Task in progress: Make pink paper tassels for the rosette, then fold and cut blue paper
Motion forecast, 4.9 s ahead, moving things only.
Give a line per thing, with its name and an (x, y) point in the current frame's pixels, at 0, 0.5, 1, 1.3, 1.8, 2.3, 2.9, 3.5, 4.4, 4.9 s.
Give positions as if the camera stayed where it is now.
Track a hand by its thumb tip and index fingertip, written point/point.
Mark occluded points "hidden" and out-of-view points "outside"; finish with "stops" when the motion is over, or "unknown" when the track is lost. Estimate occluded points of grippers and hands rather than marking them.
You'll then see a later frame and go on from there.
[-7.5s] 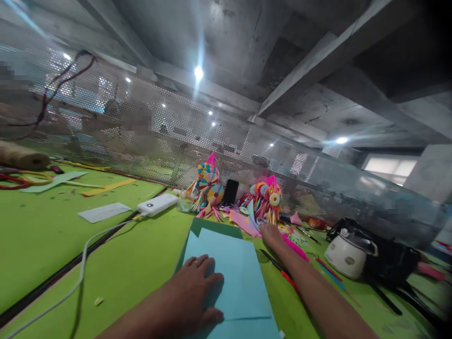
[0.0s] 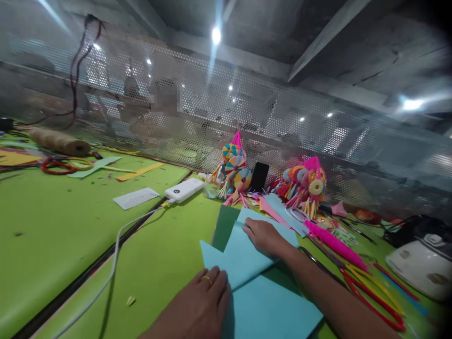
light blue paper sheet: (244, 252) (244, 253) (242, 257) (241, 257) (242, 258) (243, 253) (243, 254) (254, 250) (263, 250) (262, 247)
left hand: (222, 313)/(234, 289) (244, 330)/(262, 308) outside/(271, 311) outside/(264, 300) outside/(266, 305) outside/(254, 291) outside/(254, 292) (244, 270)/(253, 261) (246, 267)/(245, 264) (244, 272)/(246, 264)
right hand: (245, 229)/(248, 231) (247, 230)/(249, 232) (249, 228)/(251, 232) (248, 228)/(250, 232) (248, 228)/(251, 232) (248, 227)/(250, 231) (248, 229)/(249, 229) (246, 229)/(243, 233) (259, 310)/(254, 278) (287, 280)/(284, 260)

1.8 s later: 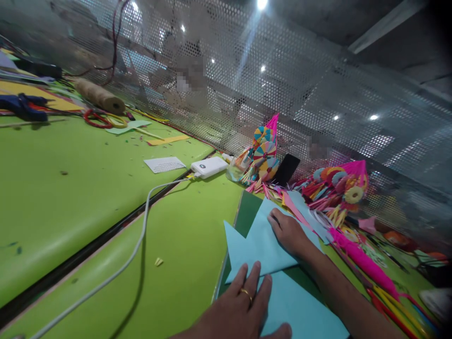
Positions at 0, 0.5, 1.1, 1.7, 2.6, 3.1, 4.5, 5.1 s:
light blue paper sheet: (261, 246) (263, 242) (263, 242) (278, 242) (291, 245) (288, 241) (278, 242) (286, 252)
left hand: (280, 338)/(289, 301) (275, 333)/(274, 283) (275, 333)/(273, 284) (271, 261)/(279, 254) (269, 258)/(266, 254) (266, 262)/(267, 254) (248, 247)/(256, 249) (255, 245)/(256, 246)
right hand: (269, 218)/(271, 223) (269, 217)/(271, 222) (268, 219)/(269, 219) (268, 218)/(263, 221) (281, 305)/(276, 271) (310, 282)/(306, 260) (276, 292)/(258, 272) (250, 338)/(220, 300)

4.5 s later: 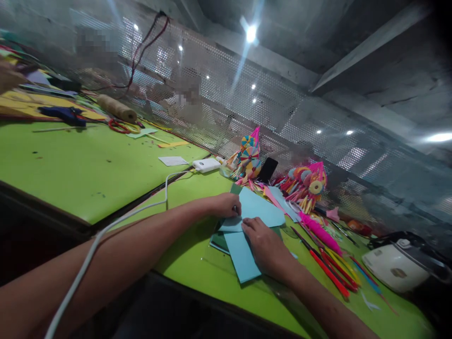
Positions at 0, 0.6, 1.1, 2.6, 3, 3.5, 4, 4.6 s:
light blue paper sheet: (254, 210) (258, 212) (258, 211) (256, 210) (254, 210) (263, 203) (257, 205) (242, 215)
left hand: (234, 215)/(240, 217) (239, 214)/(240, 216) (243, 217)/(240, 215) (245, 214)/(244, 219) (243, 214)/(245, 218) (231, 198)/(230, 195) (235, 197)/(227, 192) (241, 201)/(232, 205)
right hand: (251, 237)/(240, 228) (233, 252)/(215, 233) (262, 238)/(249, 227) (296, 234)/(287, 226) (283, 225)/(274, 219) (299, 217)/(291, 210) (293, 220)/(286, 214) (291, 223)/(283, 216)

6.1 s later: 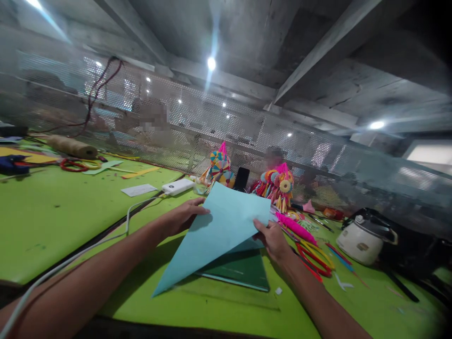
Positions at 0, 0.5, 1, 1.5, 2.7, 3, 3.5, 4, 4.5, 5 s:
light blue paper sheet: (222, 226) (217, 233) (218, 240) (220, 243) (238, 201) (232, 222) (228, 246) (230, 232) stops
left hand: (212, 213)/(216, 203) (211, 217)/(213, 215) (206, 228)/(203, 226) (203, 229)/(197, 225) (208, 176)/(209, 178) (207, 193)/(212, 189) unknown
right hand: (254, 220)/(253, 224) (251, 225)/(253, 233) (250, 235)/(253, 238) (250, 244)/(249, 241) (276, 202)/(276, 205) (273, 236)/(269, 225) (261, 256)/(253, 259) (260, 248)/(254, 251) (262, 241)/(266, 252) (261, 246)/(262, 250)

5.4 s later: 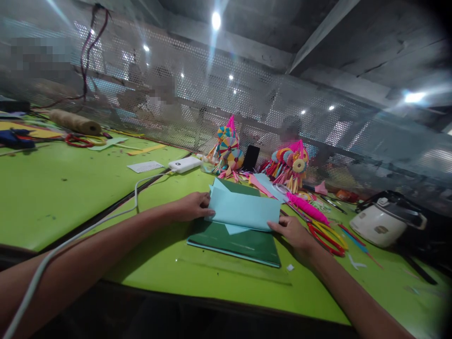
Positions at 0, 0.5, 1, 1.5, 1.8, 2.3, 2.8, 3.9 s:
right hand: (267, 224)/(267, 230) (266, 227)/(264, 227) (267, 228)/(265, 229) (267, 228)/(266, 230) (267, 228)/(269, 232) (268, 226)/(280, 235) stops

